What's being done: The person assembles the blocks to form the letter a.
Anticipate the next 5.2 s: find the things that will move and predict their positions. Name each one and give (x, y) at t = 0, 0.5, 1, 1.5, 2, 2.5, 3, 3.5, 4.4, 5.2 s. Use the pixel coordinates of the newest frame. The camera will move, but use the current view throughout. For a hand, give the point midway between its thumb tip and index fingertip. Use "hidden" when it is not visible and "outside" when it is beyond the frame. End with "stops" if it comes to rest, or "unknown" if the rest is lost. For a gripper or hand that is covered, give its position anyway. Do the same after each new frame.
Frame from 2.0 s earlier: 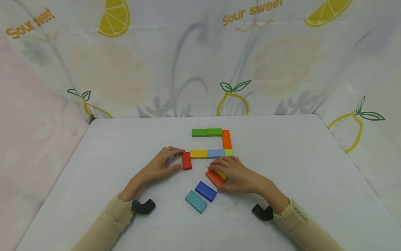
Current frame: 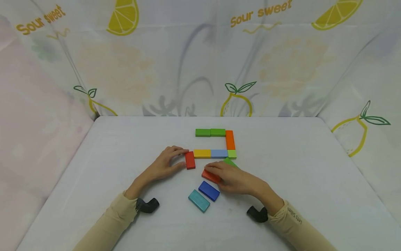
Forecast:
coral rectangular block: (212, 176) (209, 177) (205, 177) (202, 177) (200, 178) stops
green rectangular block: (230, 162) (230, 162) (230, 162) (230, 162) (230, 162) (230, 162) (230, 162) (231, 165) (232, 169) (235, 169)
right hand: (208, 177) (207, 179) (202, 180) (199, 180) (197, 180) (195, 180) (195, 180) (206, 171) (229, 171) (233, 163)

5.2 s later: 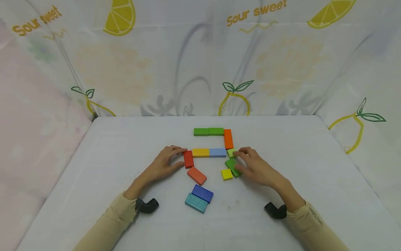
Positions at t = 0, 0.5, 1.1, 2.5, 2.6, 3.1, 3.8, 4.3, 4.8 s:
green rectangular block: (233, 167) (233, 167) (233, 168) (242, 171) (243, 173) (244, 180) (234, 186) (225, 184) (221, 184)
right hand: (231, 162) (229, 162) (230, 161) (239, 174) (240, 175) (242, 182) (233, 191) (224, 190) (220, 188)

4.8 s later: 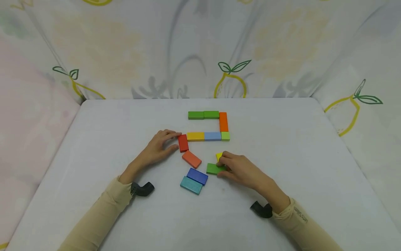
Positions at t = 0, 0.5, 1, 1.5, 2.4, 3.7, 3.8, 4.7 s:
dark blue rectangular block: (197, 176) (197, 176) (197, 176) (197, 176) (197, 176) (202, 181) (203, 184) (206, 189)
right hand: (215, 174) (210, 172) (209, 172) (208, 172) (208, 173) (201, 188) (201, 189) (201, 192)

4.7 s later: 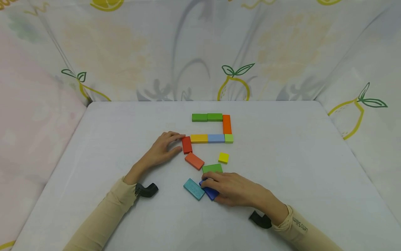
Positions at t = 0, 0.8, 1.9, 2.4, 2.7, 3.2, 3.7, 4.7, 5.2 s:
dark blue rectangular block: (209, 190) (210, 191) (222, 173) (226, 164) (229, 161) (236, 157) (236, 154) (235, 150) (235, 148)
right hand: (204, 194) (205, 196) (215, 175) (220, 166) (223, 163) (230, 158) (232, 155) (233, 152) (232, 151)

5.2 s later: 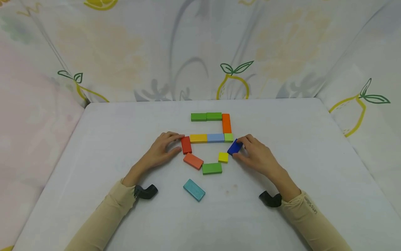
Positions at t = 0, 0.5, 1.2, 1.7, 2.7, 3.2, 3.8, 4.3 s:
left hand: (179, 143) (179, 144) (178, 142) (199, 163) (196, 170) (199, 171) stops
right hand: (232, 150) (231, 151) (230, 153) (226, 157) (211, 170) (219, 160) (218, 163) (222, 167)

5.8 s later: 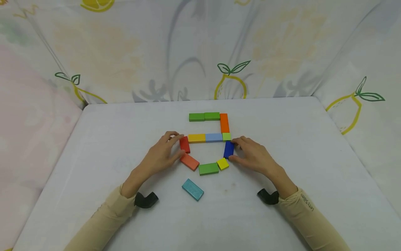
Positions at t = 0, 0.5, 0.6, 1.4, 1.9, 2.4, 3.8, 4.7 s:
teal rectangular block: (193, 190) (193, 190) (193, 190) (193, 189) (203, 188) (226, 188) (234, 170) (234, 171)
left hand: (180, 145) (175, 139) stops
right hand: (228, 151) (226, 149) (222, 152) (189, 191) (200, 192) (226, 190) (235, 173) (224, 170)

